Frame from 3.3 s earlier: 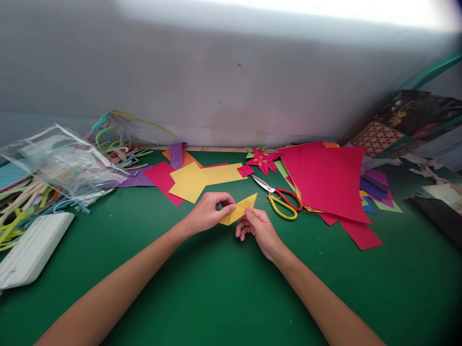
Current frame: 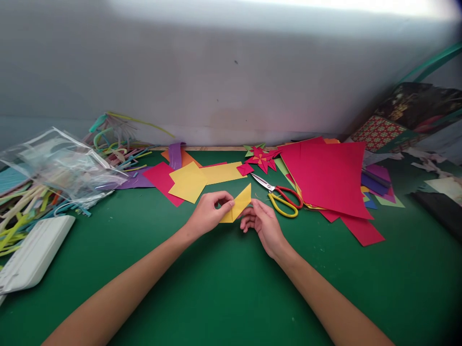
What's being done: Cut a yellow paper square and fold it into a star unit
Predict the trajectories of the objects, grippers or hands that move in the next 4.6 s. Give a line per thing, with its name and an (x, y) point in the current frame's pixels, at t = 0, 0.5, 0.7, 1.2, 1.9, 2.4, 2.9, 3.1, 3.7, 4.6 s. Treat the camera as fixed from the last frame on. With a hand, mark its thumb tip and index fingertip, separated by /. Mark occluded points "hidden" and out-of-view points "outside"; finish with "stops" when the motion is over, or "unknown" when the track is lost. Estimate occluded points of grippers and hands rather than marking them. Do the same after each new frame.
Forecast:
folded yellow paper piece: (238, 205) (237, 207) (238, 210) (248, 210) (236, 198) (242, 201) (239, 202) (239, 202) (240, 203) (239, 207)
left hand: (235, 201)/(234, 208) (233, 200)/(232, 192) (230, 197)/(229, 183) (235, 208)/(232, 205) (231, 206)/(232, 198) (237, 214)/(235, 207) (237, 212)/(238, 202) (236, 212)/(236, 203) (235, 208)/(232, 209) (232, 207)/(233, 205)
right hand: (254, 200)/(242, 206) (245, 211)/(243, 197) (248, 214)/(240, 202) (254, 201)/(251, 205) (254, 208)/(251, 190) (251, 206)/(251, 207) (248, 206)/(248, 208) (249, 205)/(248, 207) (246, 207)/(253, 207) (243, 207)/(245, 205)

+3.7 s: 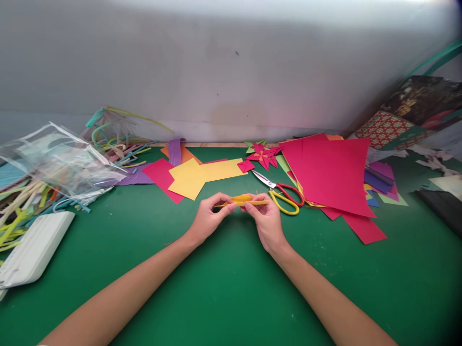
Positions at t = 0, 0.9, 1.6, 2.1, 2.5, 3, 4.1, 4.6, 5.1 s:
left hand: (235, 205)/(232, 206) (232, 203)/(233, 201) (233, 205)/(235, 198) (232, 205)/(234, 198) (232, 205)/(234, 198) (232, 204)/(234, 199) (231, 203)/(233, 195) (232, 203)/(233, 202) (235, 205)/(235, 205)

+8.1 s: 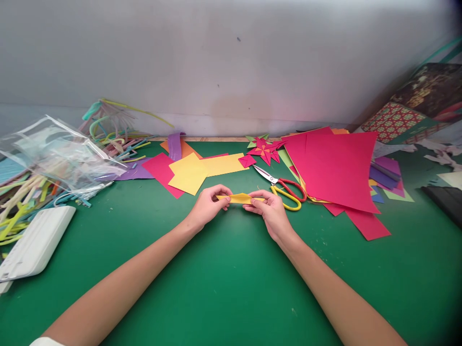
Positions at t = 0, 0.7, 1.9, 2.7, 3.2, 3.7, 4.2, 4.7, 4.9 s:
left hand: (232, 198)/(232, 197) (234, 200)/(234, 200) (238, 201)/(237, 206) (237, 200)/(237, 205) (239, 202)/(239, 207) (239, 204)/(240, 209) (235, 209)/(241, 212) (238, 206)/(234, 210) (240, 202)/(231, 205)
right hand: (249, 198)/(250, 196) (248, 198)/(247, 197) (243, 201)/(242, 202) (248, 197)/(242, 201) (246, 198)/(242, 203) (244, 203)/(245, 202) (242, 207)/(242, 205) (246, 202)/(248, 202) (251, 198)/(254, 197)

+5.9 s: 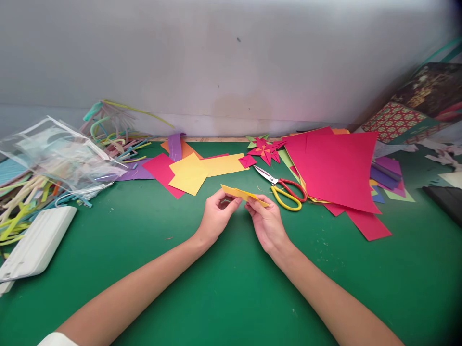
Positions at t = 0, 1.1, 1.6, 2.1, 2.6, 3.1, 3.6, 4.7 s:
left hand: (241, 197)/(240, 196) (238, 194)/(235, 198) (228, 188)/(233, 195) (243, 199)/(242, 202) (240, 195)/(237, 200) (244, 200)/(239, 211) (240, 201)/(235, 211) (237, 198)/(232, 209)
right hand: (252, 198)/(254, 197) (249, 199)/(251, 200) (252, 197)/(256, 196) (246, 202)/(248, 202) (235, 209)/(239, 212) (243, 204)/(244, 204) (239, 206)/(241, 208) (235, 210)/(239, 213)

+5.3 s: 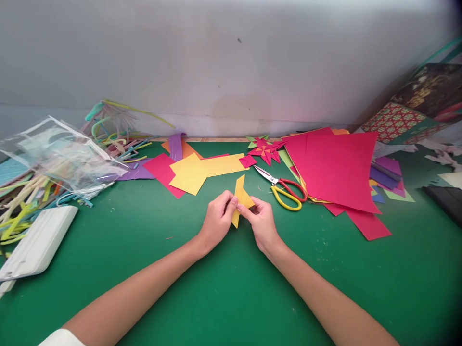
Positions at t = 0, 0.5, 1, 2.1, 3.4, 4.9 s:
folded yellow paper piece: (241, 198) (247, 195) (252, 194) (242, 212) (253, 211) (233, 192)
left hand: (237, 199)/(234, 210) (239, 202)/(238, 211) (242, 204)/(239, 213) (240, 200)/(244, 195) (246, 209)/(245, 215) (228, 194)/(229, 199)
right hand: (236, 205)/(238, 206) (241, 202)/(244, 206) (248, 199)/(249, 200) (254, 205)/(247, 210) (252, 199)/(258, 206) (236, 215)/(237, 192)

